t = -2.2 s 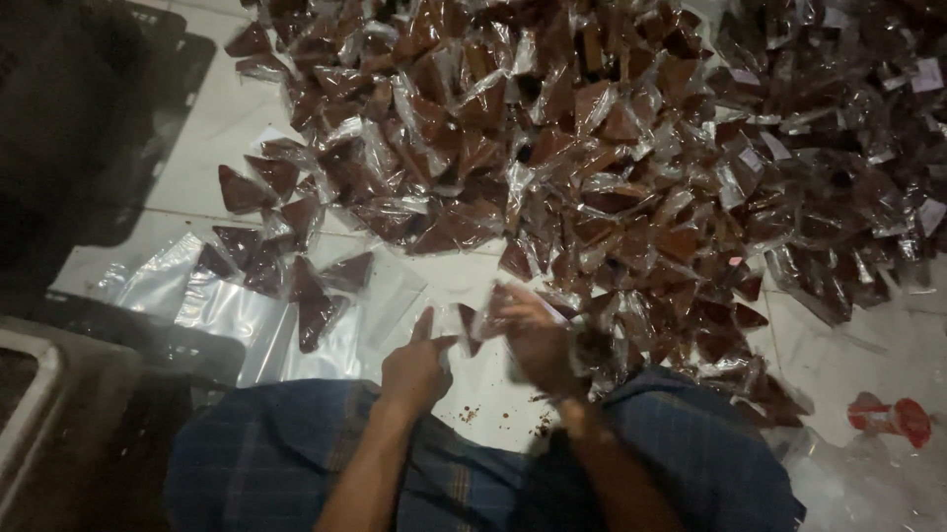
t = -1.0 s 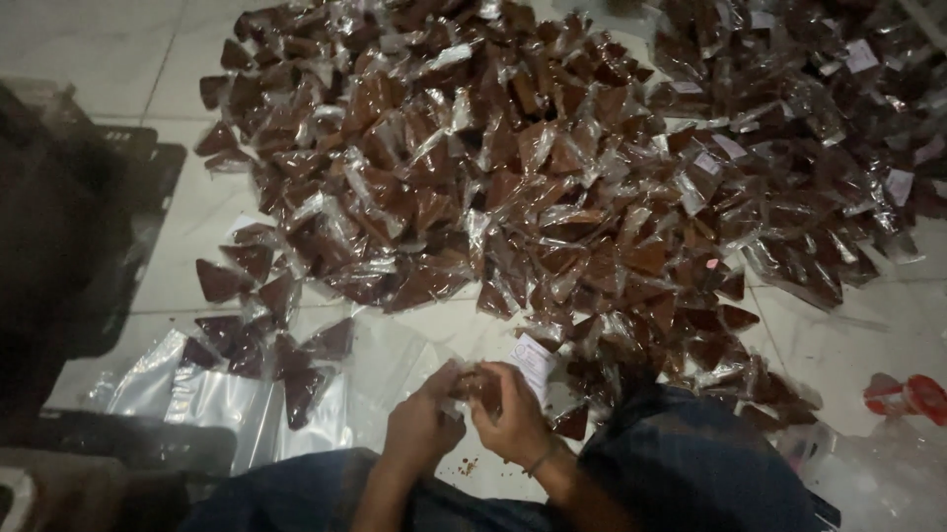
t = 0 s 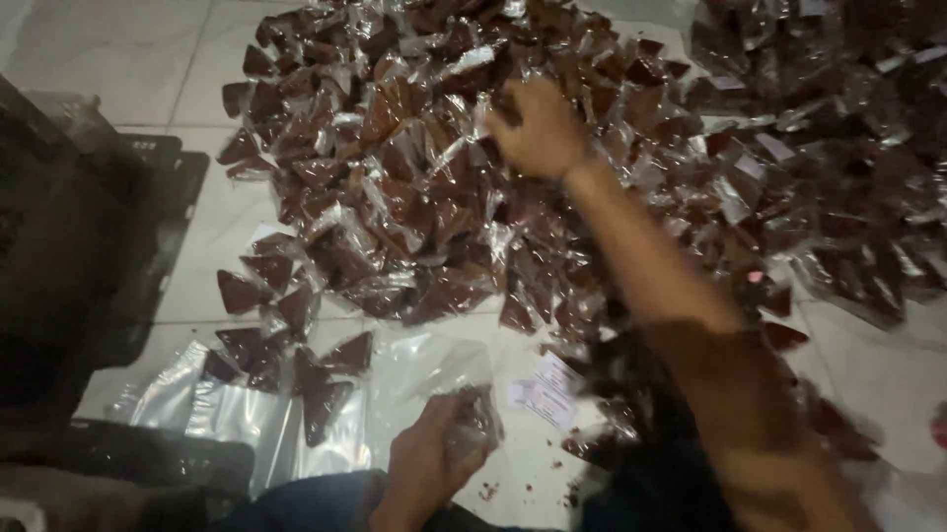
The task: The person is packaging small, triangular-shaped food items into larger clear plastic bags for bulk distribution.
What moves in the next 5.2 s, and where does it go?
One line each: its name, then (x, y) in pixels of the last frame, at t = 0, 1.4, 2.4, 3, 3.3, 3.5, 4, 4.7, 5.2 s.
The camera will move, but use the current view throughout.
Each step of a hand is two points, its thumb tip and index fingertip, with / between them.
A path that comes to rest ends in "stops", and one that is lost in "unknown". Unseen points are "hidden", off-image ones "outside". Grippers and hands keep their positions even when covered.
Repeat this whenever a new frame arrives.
clear plastic packing bag: (429, 381) (425, 392) (377, 398) (377, 398) (377, 398) (377, 398) (399, 402) (408, 420) (405, 391)
wrapped brown triangular piece: hidden hidden (518, 375) (417, 420) (423, 422) (435, 427) (504, 459) (428, 438) (440, 415)
wrapped brown triangular piece: hidden hidden hidden (440, 261) (459, 398) (448, 418) (509, 451) (439, 444) hidden
left hand: (481, 446)/(471, 395) (472, 448)/(407, 398) (482, 462)/(448, 408) (393, 419)/(418, 381) (401, 420)/(410, 376) (420, 436)/(440, 428) (430, 463)/(381, 426) (438, 481)/(394, 427) (453, 451)/(433, 406)
right hand: (482, 118)/(506, 91) (490, 441)/(477, 385) (526, 372)/(524, 367) (461, 268)/(436, 243) (439, 393)/(447, 365) (436, 478)/(437, 411) (519, 464)/(493, 455) (447, 462)/(440, 456) (459, 448)/(460, 408)

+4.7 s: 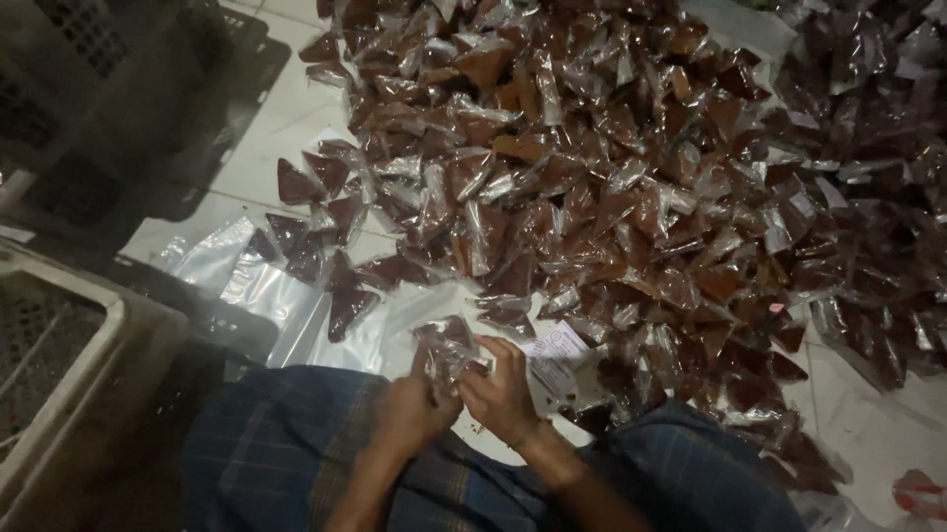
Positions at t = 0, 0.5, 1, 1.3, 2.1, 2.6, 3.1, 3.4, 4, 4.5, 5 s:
clear plastic packing bag: (432, 334) (434, 309) (438, 314) (435, 308) (419, 299) (419, 299) (431, 310) (433, 314) (449, 335) (435, 312) (431, 299)
wrapped brown triangular piece: (448, 352) (463, 336) hidden hidden hidden hidden hidden hidden hidden hidden hidden
wrapped brown triangular piece: hidden hidden hidden (521, 265) (451, 308) (455, 336) (500, 347) (485, 378) (462, 355) hidden hidden
wrapped brown triangular piece: hidden hidden hidden hidden (501, 264) (469, 327) (509, 353) (498, 379) hidden hidden hidden
left hand: (451, 388)/(420, 334) (469, 368)/(460, 324) (463, 352)/(459, 338) (472, 334)/(461, 326) (423, 291)/(459, 276) (431, 317)/(455, 301) (451, 371)/(458, 356) (459, 388)/(462, 353) (474, 410)/(495, 371) (461, 397)/(456, 355) (462, 343)/(445, 313)
right hand: (460, 377)/(456, 370) (472, 371)/(481, 335) (484, 350)/(480, 344) (526, 271)/(541, 255) (512, 284)/(508, 236) (464, 351)/(462, 311) (501, 368)/(498, 335) (493, 392)/(515, 349) (471, 370)/(486, 336) (457, 347)/(469, 315) (516, 297)/(519, 289)

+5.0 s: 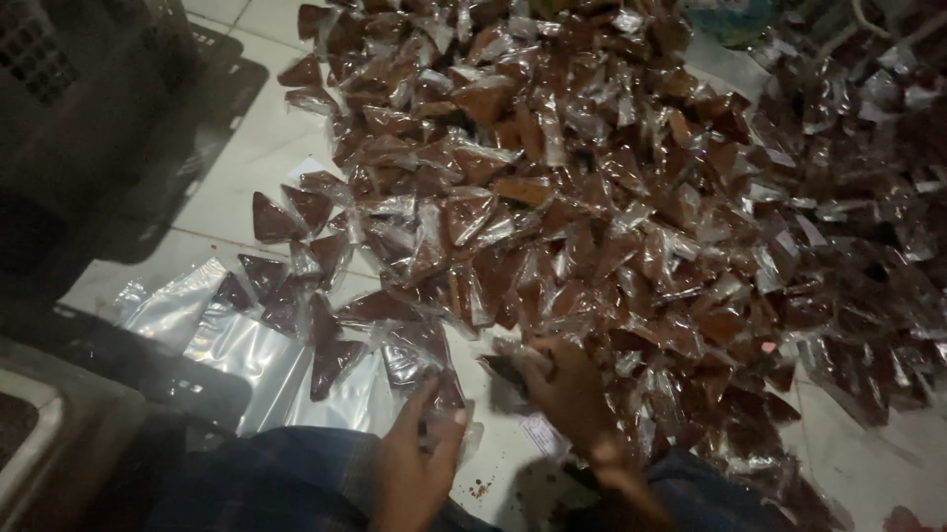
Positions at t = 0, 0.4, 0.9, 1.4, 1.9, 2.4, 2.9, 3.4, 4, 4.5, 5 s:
clear plastic packing bag: (419, 364) (411, 355) (411, 355) (413, 373) (417, 387) (408, 386) (416, 395) (411, 381) (415, 385) (408, 374) (426, 407)
wrapped brown triangular piece: (512, 362) (421, 411) (456, 457) (493, 437) (454, 474) (435, 451) hidden hidden hidden hidden hidden
wrapped brown triangular piece: hidden (475, 285) (486, 439) (504, 433) (470, 475) (446, 463) hidden hidden hidden hidden hidden
white paper label: hidden hidden hidden hidden hidden hidden hidden (552, 401) (553, 417) (482, 457) (431, 414)
left hand: (457, 422)/(435, 382) (392, 372)/(430, 335) (425, 398)/(448, 349) (436, 471)/(435, 445) (422, 485)/(385, 426) (426, 463)/(404, 419) (478, 495)/(484, 481) (463, 451)/(455, 430) (469, 458)/(463, 451) (470, 498)/(473, 485) (504, 523)/(501, 523)
right hand: (513, 363)/(515, 352) (495, 311)/(472, 264) (500, 474)/(470, 427) (495, 467)/(476, 440) (479, 504)/(484, 462) (431, 467)/(436, 437) (456, 432)/(457, 395) (543, 446)/(541, 422) (565, 432)/(565, 414) (482, 465)/(479, 454) (443, 428)/(468, 412)

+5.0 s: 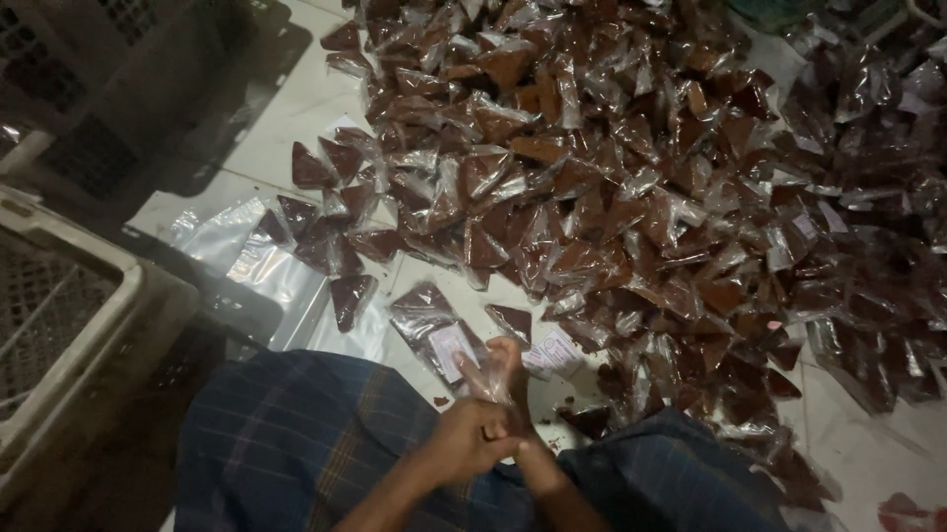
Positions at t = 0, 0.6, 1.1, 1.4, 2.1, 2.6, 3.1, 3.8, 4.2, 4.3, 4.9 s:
clear plastic packing bag: (447, 346) (451, 344) (450, 349) (454, 348) (452, 349) (457, 350) (461, 348) (468, 313) (453, 311) stops
white paper label: (451, 350) (445, 344) (440, 347) (447, 352) (449, 353) (454, 347) (453, 333) (452, 290) (450, 298) stops
wrapped brown triangular piece: (512, 321) (512, 321) (512, 321) (512, 321) (512, 321) (512, 321) (512, 321) (516, 316) (524, 333) (532, 326) (491, 348)
left hand: (510, 443)/(507, 443) (428, 318)/(417, 294) (442, 340)/(411, 289) (435, 329)/(419, 293) (440, 322)/(414, 297) (436, 323)/(429, 294) (448, 327)/(433, 287) (472, 328)/(445, 275) (510, 392)/(474, 348) (505, 387)/(470, 360) (472, 329)/(494, 311)
right hand: (461, 363)/(485, 352) (451, 353)/(482, 352) (448, 357)/(473, 348) (454, 364)/(473, 349) (462, 361)/(477, 350) (461, 356)/(479, 353) (462, 374)/(478, 354) (522, 347)/(511, 310) (547, 347)/(530, 321) (551, 340)/(537, 321) (602, 293)/(612, 262)

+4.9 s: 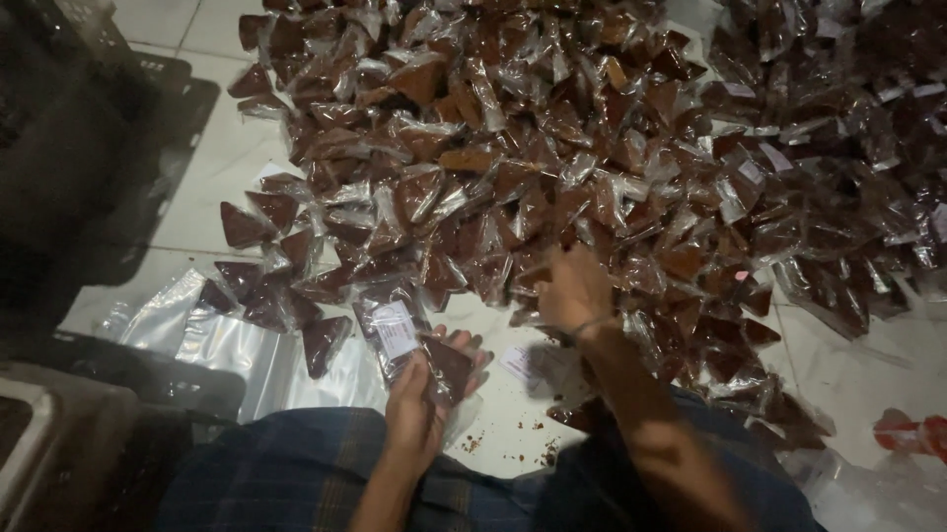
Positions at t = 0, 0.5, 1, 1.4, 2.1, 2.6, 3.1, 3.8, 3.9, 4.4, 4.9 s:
clear plastic packing bag: (397, 335) (397, 335) (392, 346) (390, 351) (412, 352) (415, 343) (412, 343) (418, 353) (427, 347) (521, 410) (529, 415)
wrapped brown triangular piece: (447, 366) (454, 392) (479, 385) (505, 392) (494, 487) (499, 425) (454, 400) hidden hidden hidden hidden
wrapped brown triangular piece: (545, 275) (469, 390) (490, 389) (516, 388) (503, 484) (514, 424) (465, 402) hidden hidden hidden hidden
left hand: (418, 355)/(440, 329) (432, 375)/(443, 337) (436, 422)/(429, 388) (448, 430)/(429, 405) (457, 407)/(453, 392) (462, 440)/(460, 406) (481, 442)/(480, 396) (450, 439)/(418, 387) (433, 429)/(405, 364) (526, 457)/(549, 377) (533, 442)/(542, 363)
right hand: (546, 287)/(550, 253) (471, 404)/(468, 360) (490, 397)/(470, 367) (510, 409)/(515, 365) (510, 486)/(483, 462) (509, 439)/(523, 388) (485, 421)/(484, 406) (469, 401)/(472, 376) (505, 410)/(499, 366) (520, 480)/(514, 441) (556, 472)/(521, 443)

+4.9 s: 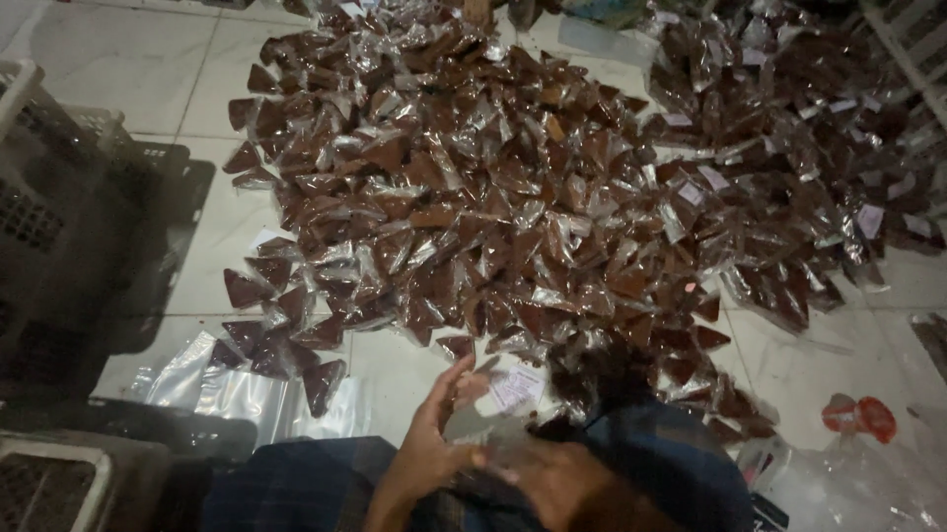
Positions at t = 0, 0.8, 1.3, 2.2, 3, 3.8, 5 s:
clear plastic packing bag: (488, 437) (507, 461) (495, 456) (494, 463) (502, 454) (507, 451) (505, 439)
left hand: (489, 458)/(494, 394) (519, 488)/(518, 465) (491, 469)/(484, 471) (496, 494)/(495, 488) (488, 451)/(496, 457) (501, 455)/(499, 457) (512, 437)/(512, 443)
right hand: (514, 481)/(485, 461) (538, 442)/(526, 443) (554, 483)/(553, 475) (531, 446)/(544, 432) (502, 457)/(499, 435) (534, 428)/(530, 438) (559, 377)/(549, 378)

